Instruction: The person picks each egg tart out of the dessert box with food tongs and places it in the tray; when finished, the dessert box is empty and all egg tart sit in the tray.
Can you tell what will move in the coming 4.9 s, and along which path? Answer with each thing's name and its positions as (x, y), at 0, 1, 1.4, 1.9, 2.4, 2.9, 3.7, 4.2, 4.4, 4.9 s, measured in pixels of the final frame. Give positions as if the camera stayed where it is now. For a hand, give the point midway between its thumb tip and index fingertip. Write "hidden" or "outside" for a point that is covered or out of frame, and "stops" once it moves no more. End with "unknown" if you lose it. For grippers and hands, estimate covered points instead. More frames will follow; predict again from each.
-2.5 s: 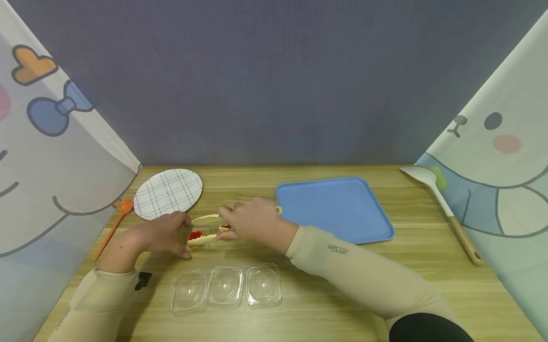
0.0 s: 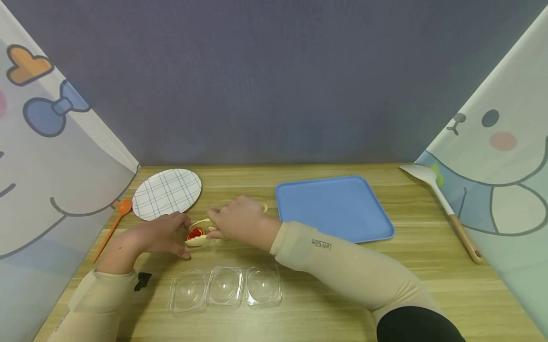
pale yellow food tongs: (211, 226) (215, 224) (228, 220) (248, 212) (276, 203) (299, 198) (311, 195) stops
red-topped egg tart: (195, 234) (197, 232) (204, 225) (223, 216) (251, 202) (276, 196) (290, 193) stops
right hand: (211, 233) (217, 231) (230, 227) (253, 218) (282, 210) (307, 208) (318, 203) stops

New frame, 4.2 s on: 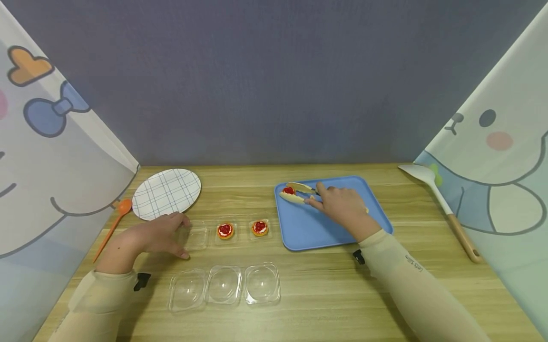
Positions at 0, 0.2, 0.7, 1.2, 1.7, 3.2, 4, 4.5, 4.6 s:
pale yellow food tongs: (310, 195) (310, 195) (310, 193) (299, 196) (277, 204) (248, 222) (244, 225) stops
left hand: (181, 247) (182, 246) (183, 246) (192, 231) (204, 231) (217, 236) stops
right hand: (316, 202) (317, 202) (318, 204) (308, 206) (284, 211) (248, 227) stops

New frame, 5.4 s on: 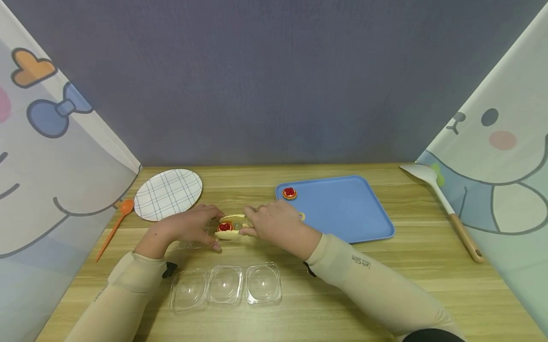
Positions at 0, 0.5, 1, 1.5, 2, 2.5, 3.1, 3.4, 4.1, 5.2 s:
pale yellow food tongs: (245, 223) (251, 218) (274, 205) (302, 194) (323, 194) (329, 193) (328, 191) (327, 192) (332, 193) (295, 217)
red-topped egg tart: (225, 227) (228, 222) (249, 205) (278, 192) (300, 191) (308, 190) stops
left hand: (218, 237) (218, 238) (218, 238) (219, 238) (218, 238) (218, 238) (219, 238) (218, 238) (218, 237) (247, 228)
right hand: (247, 231) (255, 224) (277, 211) (310, 203) (332, 203) (338, 201) (335, 198) (335, 199) (338, 201) (302, 222)

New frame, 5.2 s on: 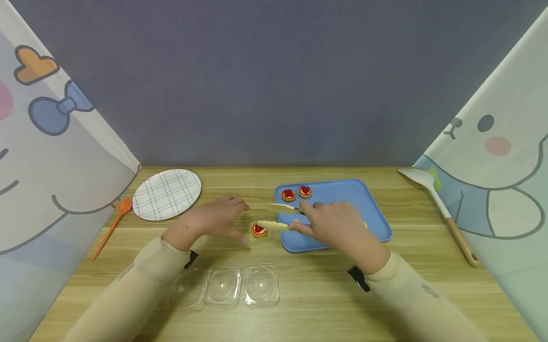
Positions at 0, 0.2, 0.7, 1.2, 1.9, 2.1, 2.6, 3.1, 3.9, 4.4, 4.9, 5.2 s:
pale yellow food tongs: (294, 219) (286, 221) (280, 223) (280, 224) (278, 223) (278, 223) (279, 224) (285, 220) (311, 210) (320, 208) stops
red-topped egg tart: (259, 229) (259, 229) (259, 229) (260, 227) (259, 226) (259, 226) (258, 225) (262, 218) (286, 207) (295, 204) (300, 203) (300, 203)
right hand: (301, 224) (293, 228) (286, 231) (285, 229) (284, 230) (285, 231) (286, 231) (291, 226) (317, 217) (327, 215) (329, 213) (329, 211)

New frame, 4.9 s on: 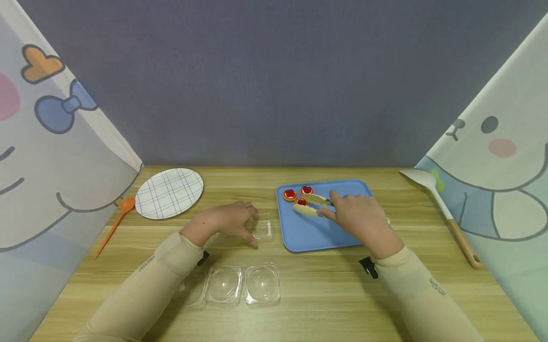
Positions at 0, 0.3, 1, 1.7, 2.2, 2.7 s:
pale yellow food tongs: (325, 206) (325, 206) (325, 204) (345, 195) (391, 196) (417, 207)
left hand: (254, 234) (254, 234) (255, 235) (255, 230) (242, 224) (238, 229)
right hand: (331, 213) (331, 211) (334, 211) (358, 206) (405, 204) (436, 214)

